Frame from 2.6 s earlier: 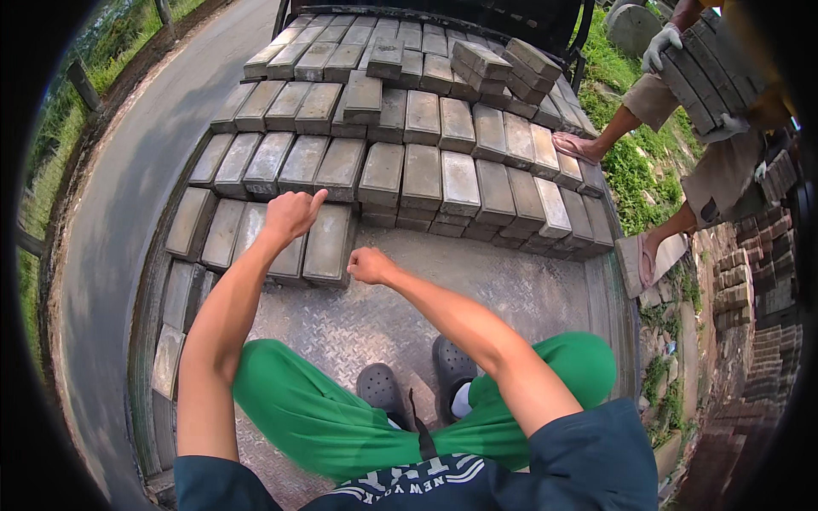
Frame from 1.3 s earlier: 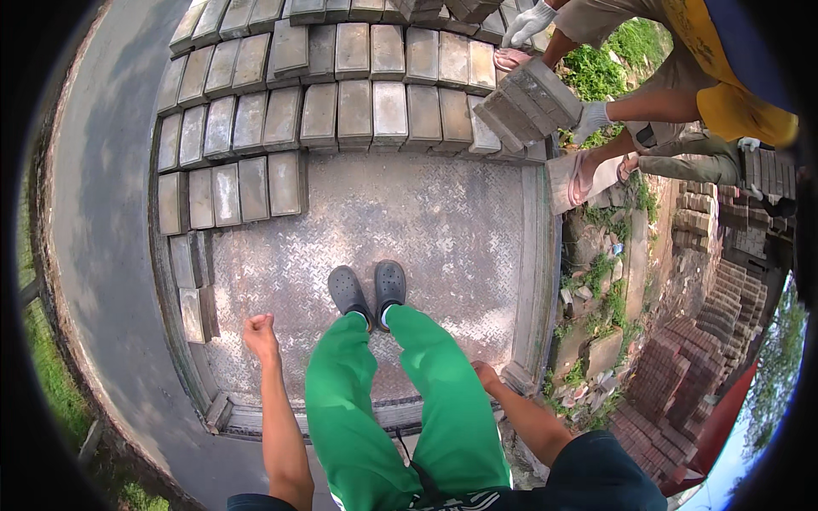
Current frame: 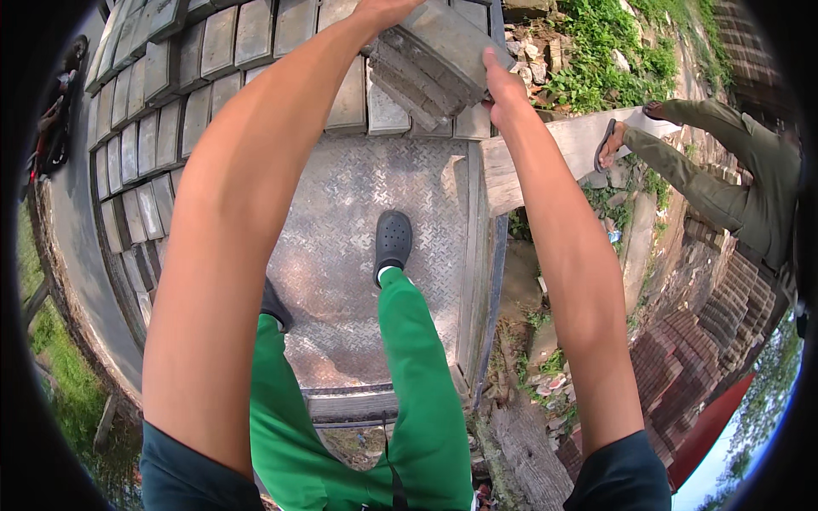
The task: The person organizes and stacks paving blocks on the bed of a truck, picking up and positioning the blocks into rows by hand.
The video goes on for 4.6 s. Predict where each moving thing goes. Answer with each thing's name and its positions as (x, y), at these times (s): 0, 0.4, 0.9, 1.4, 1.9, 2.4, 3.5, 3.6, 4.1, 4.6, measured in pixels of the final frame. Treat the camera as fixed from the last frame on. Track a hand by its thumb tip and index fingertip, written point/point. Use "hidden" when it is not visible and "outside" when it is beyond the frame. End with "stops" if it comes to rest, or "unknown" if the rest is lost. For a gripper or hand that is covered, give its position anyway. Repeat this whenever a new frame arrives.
small stack of gray paving blocks: (445, 49) (442, 66) (280, 336) (165, 331) (148, 254) (139, 227) (133, 219) stops
left hand: outside/(387, 0) (413, 46)/(373, 56) (262, 316)/(273, 323) (162, 321)/(186, 324) (154, 267)/(170, 267) (147, 245)/(155, 242) (140, 250)/(155, 260) (140, 267)/(154, 280) (161, 355)/(163, 356) (152, 364)/(169, 380)
right hand: (486, 48)/(491, 75) (481, 68)/(491, 74) (301, 315)/(353, 305) (162, 316)/(182, 292) (140, 236)/(157, 208) (151, 236)/(165, 220) (155, 251)/(165, 236) (165, 270)/(175, 258) (255, 377)/(271, 375) (316, 405)/(324, 405)

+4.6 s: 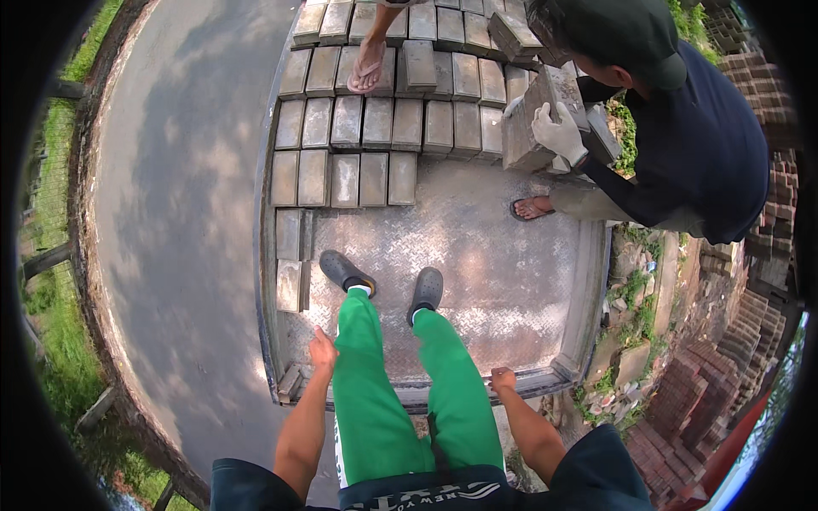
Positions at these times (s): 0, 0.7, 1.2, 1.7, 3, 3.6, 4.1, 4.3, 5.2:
left hand: (316, 325)/(332, 348) (369, 326)/(388, 346) (401, 365)/(394, 362) (544, 378)/(533, 357) (537, 394)/(523, 354) (548, 289)/(532, 281) (516, 199)/(505, 211) (517, 163)/(508, 185) (522, 146)/(534, 138)
right hand: (489, 370)/(491, 372) (484, 412)/(483, 416) (538, 354)/(535, 361) (559, 373)/(534, 361) (598, 433)/(556, 407) (552, 293)/(550, 287) (564, 203)/(568, 203) (548, 130)/(560, 129) (521, 106)/(530, 110)

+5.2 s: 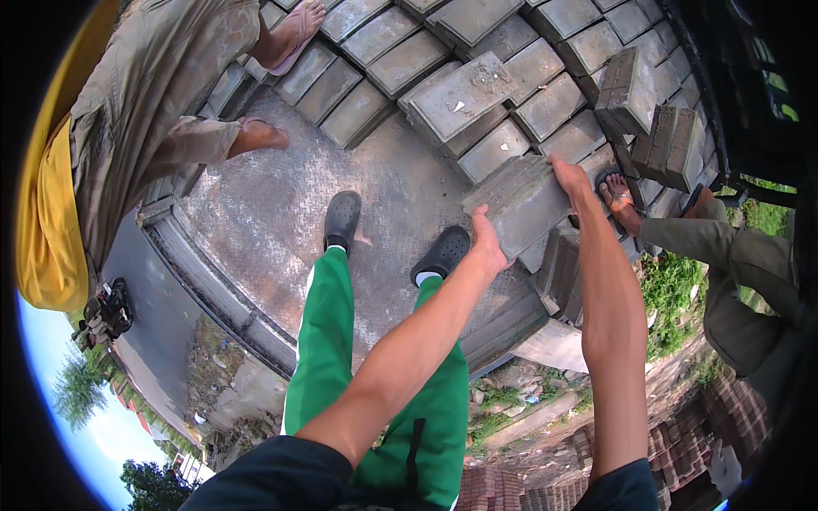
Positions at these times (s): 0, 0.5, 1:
small stack of gray paving blocks: (527, 208) (508, 266) (383, 297)
left hand: (483, 198)/(514, 205) (460, 253)/(478, 259) (364, 283)/(349, 283)
right hand: (546, 158)/(556, 173) (555, 220)/(553, 231) (427, 273)/(439, 289)

